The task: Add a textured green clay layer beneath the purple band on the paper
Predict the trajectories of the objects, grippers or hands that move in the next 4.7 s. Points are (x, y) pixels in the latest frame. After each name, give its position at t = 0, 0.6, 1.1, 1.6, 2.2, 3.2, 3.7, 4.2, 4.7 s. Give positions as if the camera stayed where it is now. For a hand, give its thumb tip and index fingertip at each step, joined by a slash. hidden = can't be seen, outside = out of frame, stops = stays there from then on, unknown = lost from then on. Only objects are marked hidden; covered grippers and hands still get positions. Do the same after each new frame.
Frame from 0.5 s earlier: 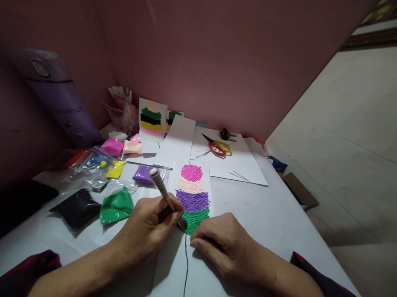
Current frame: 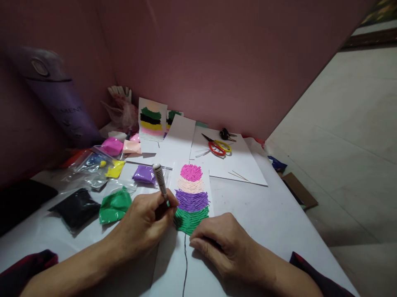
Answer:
left hand: (174, 207)/(176, 215) (173, 207)/(176, 216) (174, 209)/(177, 217) (167, 205)/(170, 212) (171, 202)/(174, 209) (171, 203)/(175, 209) (165, 199)/(171, 204) (174, 208)/(180, 213) (172, 208)/(177, 213)

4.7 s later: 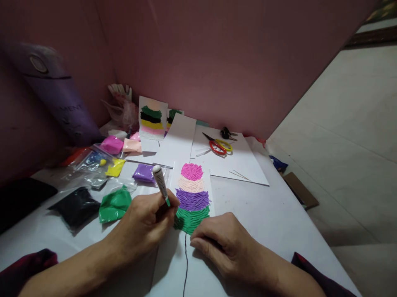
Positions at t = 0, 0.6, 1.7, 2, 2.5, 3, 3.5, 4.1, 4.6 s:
metal fork with white patterned handle: (166, 196) (163, 199) (160, 196) (168, 203) (171, 203) (170, 203) (165, 200) (168, 200) (161, 196)
left hand: (172, 208)/(177, 213) (167, 204)/(174, 211) (176, 206)/(180, 211) (180, 214)/(185, 220) (178, 214)/(184, 222) (175, 214)/(179, 226) (171, 211)/(180, 214) (171, 210)/(176, 218) (168, 206)/(174, 210)
right hand: (194, 244)/(192, 250) (195, 243)/(192, 250) (211, 223)/(207, 234) (205, 220)/(207, 238) (198, 247)/(202, 262) (197, 250)/(199, 261) stops

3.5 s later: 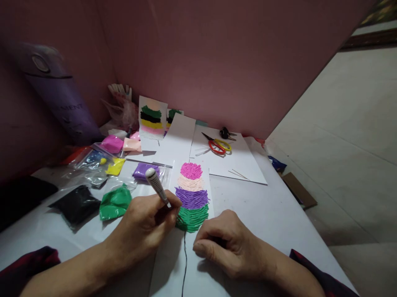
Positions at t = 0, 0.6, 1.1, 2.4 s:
left hand: (171, 208)/(179, 211) (170, 207)/(175, 215) (168, 203)/(173, 207) (170, 205)/(183, 187)
right hand: (196, 246)/(197, 258) (196, 248)/(197, 259) (196, 246)/(197, 259) (202, 240)/(200, 250)

